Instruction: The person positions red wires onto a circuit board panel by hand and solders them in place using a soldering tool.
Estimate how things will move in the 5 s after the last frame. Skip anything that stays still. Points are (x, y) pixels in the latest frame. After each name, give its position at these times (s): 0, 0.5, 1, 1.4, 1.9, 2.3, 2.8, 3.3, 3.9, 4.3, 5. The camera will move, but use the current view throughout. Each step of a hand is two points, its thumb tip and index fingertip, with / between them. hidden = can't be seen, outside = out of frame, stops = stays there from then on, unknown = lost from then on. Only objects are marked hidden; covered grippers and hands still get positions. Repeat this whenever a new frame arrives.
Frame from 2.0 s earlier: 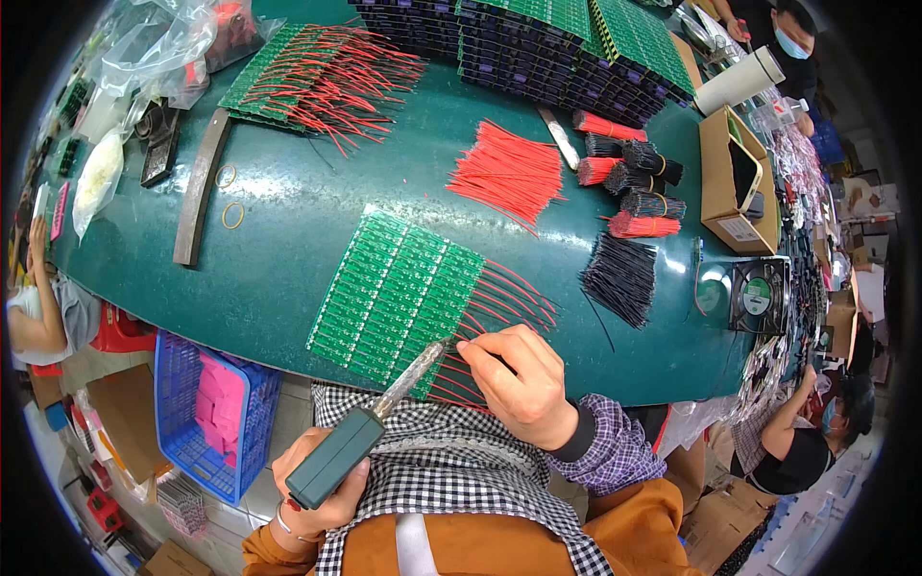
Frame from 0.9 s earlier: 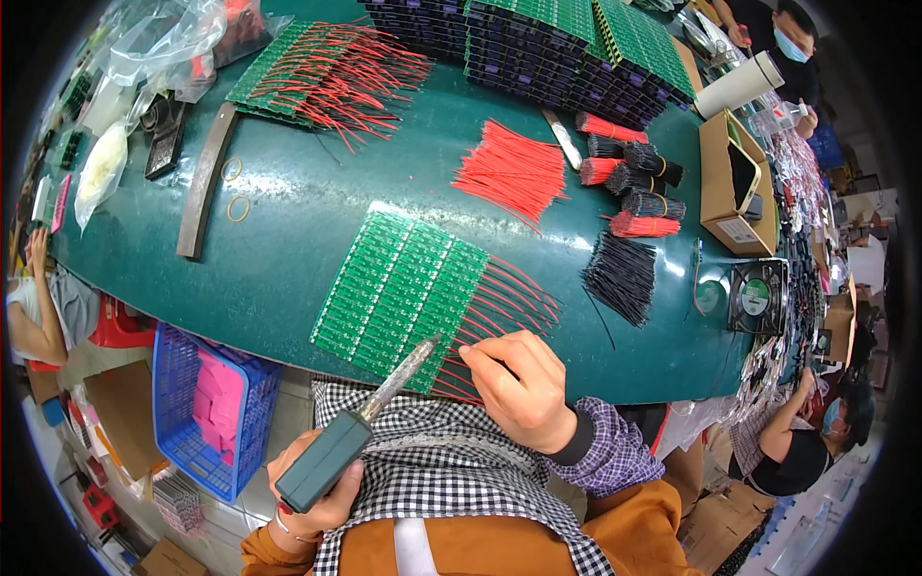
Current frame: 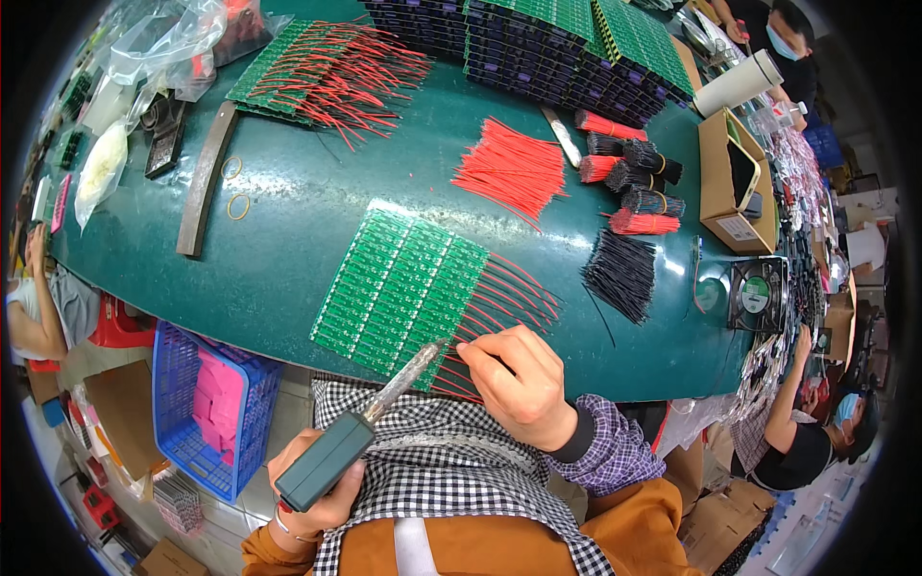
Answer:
left hand: (357, 465)/(347, 445) (353, 469)/(341, 446) (354, 469)/(345, 448) (357, 467)/(349, 448) (351, 472)/(342, 453) stops
right hand: (475, 369)/(466, 347) (475, 367)/(468, 351) (471, 365)/(465, 356) (469, 364)/(464, 354) (469, 363)/(463, 355) (475, 377)/(464, 360) (470, 376)/(457, 363) (468, 376)/(456, 363) (470, 374)/(457, 361) (463, 381)/(455, 374) (463, 386)/(453, 372)

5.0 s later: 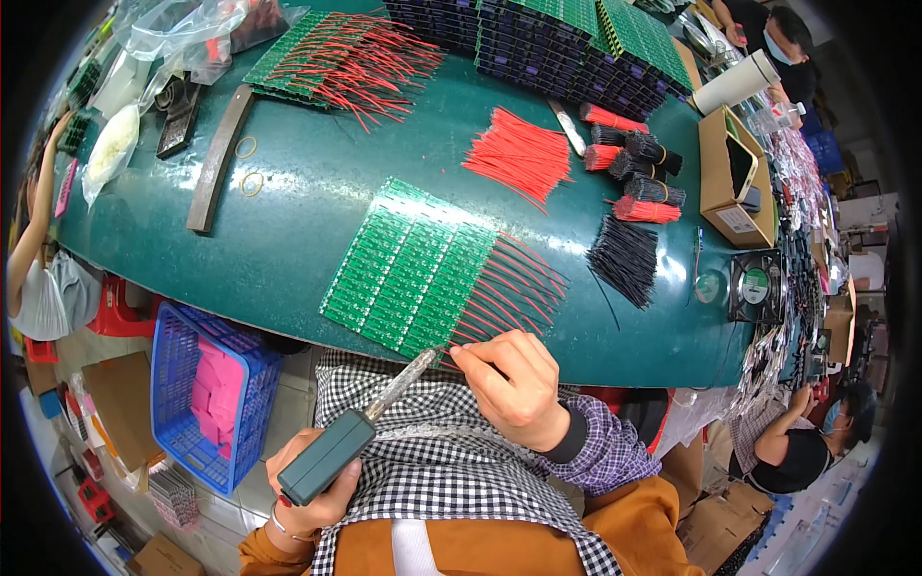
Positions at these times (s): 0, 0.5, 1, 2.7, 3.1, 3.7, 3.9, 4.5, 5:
dark green soldering gun: (341, 441) (335, 447) (343, 440) (339, 447) (330, 450) (306, 436) (308, 433) (317, 440) (315, 441)
left hand: (353, 464)/(344, 442) (351, 465)/(339, 443) (356, 463)/(345, 443) (351, 470)/(341, 449) (345, 475)/(335, 456) (331, 462)/(322, 442) (331, 462)/(321, 442) (339, 467)/(330, 447) (339, 469)/(330, 452)
right hand: (469, 367)/(461, 351) (467, 363)/(457, 353) (466, 363)/(458, 352) (460, 367)/(453, 359) (462, 374)/(454, 358) (569, 298)/(577, 296) (591, 285)/(601, 283) (594, 279)/(604, 279) (551, 329)/(554, 329)

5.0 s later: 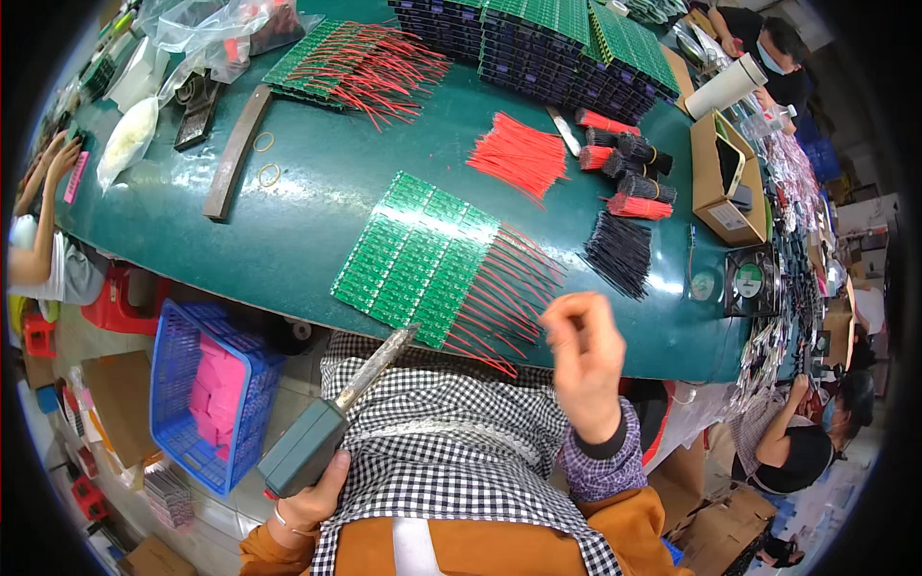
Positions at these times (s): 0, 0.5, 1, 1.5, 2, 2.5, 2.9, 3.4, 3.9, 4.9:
dark green soldering gun: (317, 431) (329, 438) (339, 439) (343, 440) (323, 438) (289, 345) (285, 291) (291, 271) (296, 266) (315, 289)
single black wire: (559, 317) (483, 359) (482, 359) (481, 361) (483, 359) hidden hidden hidden hidden hidden
small bunch of red wires: hidden hidden hidden hidden hidden hidden hidden (511, 160) (510, 155) (475, 225)
left hand: (341, 460)/(332, 441) (349, 467)/(338, 445) (352, 469)/(342, 447) (354, 470)/(343, 449) (346, 469)/(337, 449) (321, 395)/(299, 342) (316, 344)/(289, 288) (323, 322)/(300, 269) (329, 315)/(305, 262) (334, 335)/(315, 285)
right hand: (551, 316)/(554, 315) (454, 355)/(457, 350) (452, 352)/(460, 349) (453, 355)/(460, 350) (456, 352)/(464, 349) (476, 341)/(480, 336) (521, 171)/(525, 165) (526, 168)/(518, 157) (521, 184)/(519, 172) (497, 244)/(481, 212)

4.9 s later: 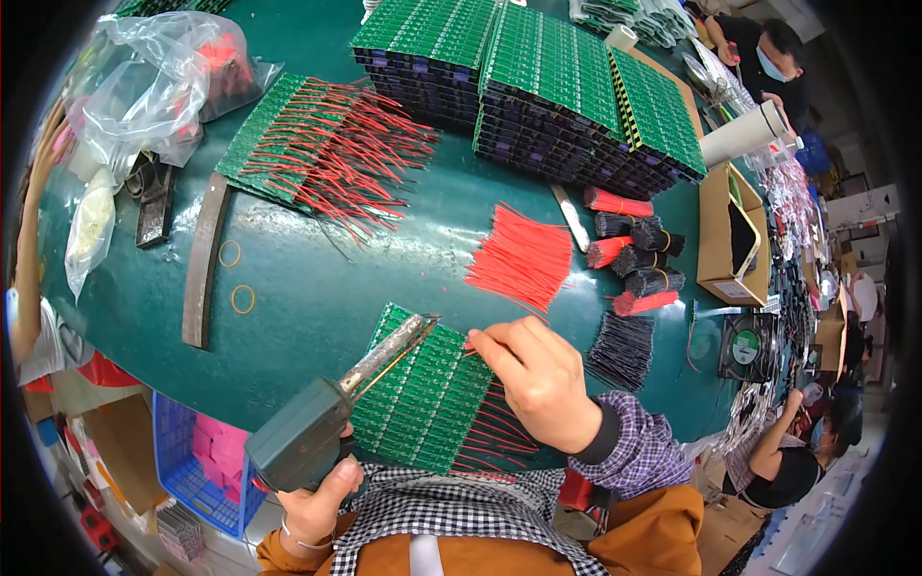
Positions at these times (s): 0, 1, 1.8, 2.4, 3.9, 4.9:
dark green soldering gun: (316, 418) (362, 437) (353, 447) (367, 442) (365, 448) (352, 448)
left hand: (343, 464)/(314, 411) (377, 471)/(366, 446) (371, 478)/(361, 454) (382, 472)/(372, 450) (380, 476)/(368, 452) (373, 477)/(359, 452)

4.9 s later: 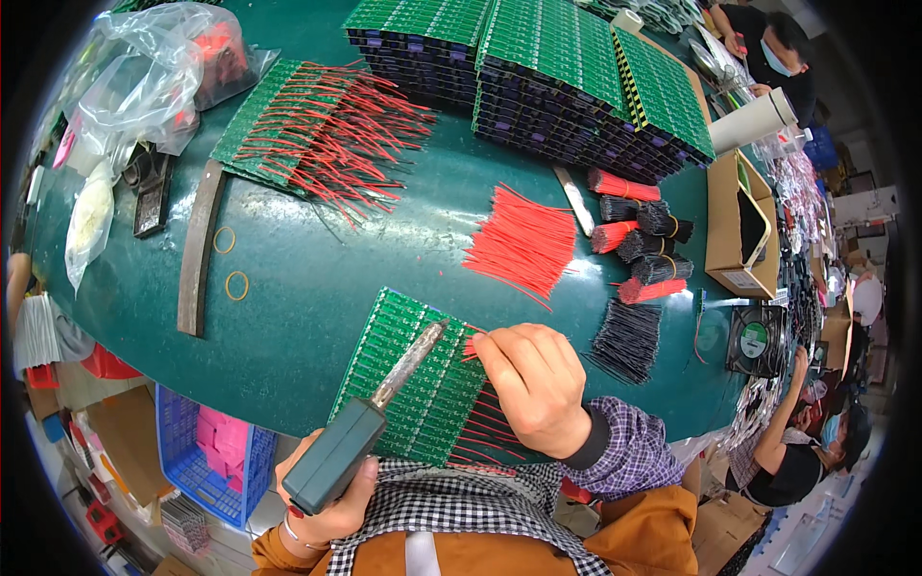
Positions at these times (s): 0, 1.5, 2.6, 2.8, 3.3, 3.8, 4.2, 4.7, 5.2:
dark green soldering gun: (349, 436) (353, 446) (361, 447) (361, 448) (350, 453) (350, 454) (357, 455) (350, 459) (350, 459)
small bunch of red wires: (473, 350) (464, 348) (458, 357) (459, 358) (457, 357) (455, 366) stops
left hand: (369, 467)/(356, 440) (370, 473)/(358, 447) (375, 474)/(362, 451) (375, 476)/(363, 453) (366, 482)/(356, 455) (366, 482)/(355, 457) (370, 479)/(358, 456) (369, 483)/(357, 460) (366, 487)/(353, 462)
right hand: (486, 362)/(483, 337) (477, 363)/(477, 340) (478, 379)/(469, 348) (478, 379)/(469, 348) (479, 379)/(469, 347) (472, 382)/(466, 358) stops

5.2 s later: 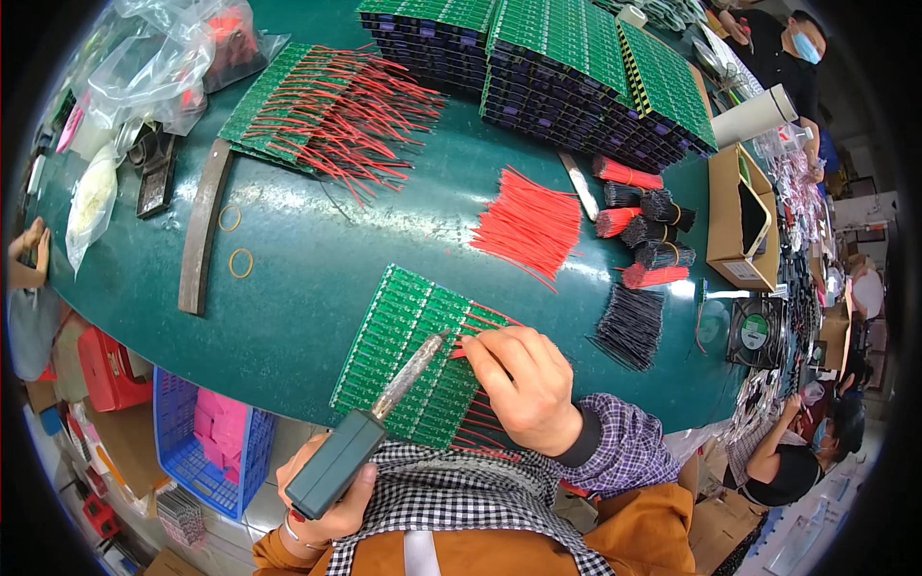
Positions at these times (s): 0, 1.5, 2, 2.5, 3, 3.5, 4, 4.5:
dark green soldering gun: (350, 445) (346, 453) (344, 454) (348, 455) (345, 452) (334, 450) (326, 452) (319, 451)
small bunch of red wires: (460, 350) (455, 358) (452, 367) stops
left hand: (367, 473)/(354, 448) (366, 478)/(353, 453) (362, 480)/(347, 456) (366, 478)/(352, 455) (362, 479)/(350, 456) (356, 478)/(343, 454) (354, 476)/(338, 452) (348, 474)/(332, 450)
right hand: (477, 369)/(472, 340) (474, 375)/(466, 348) (473, 382)/(464, 358) stops

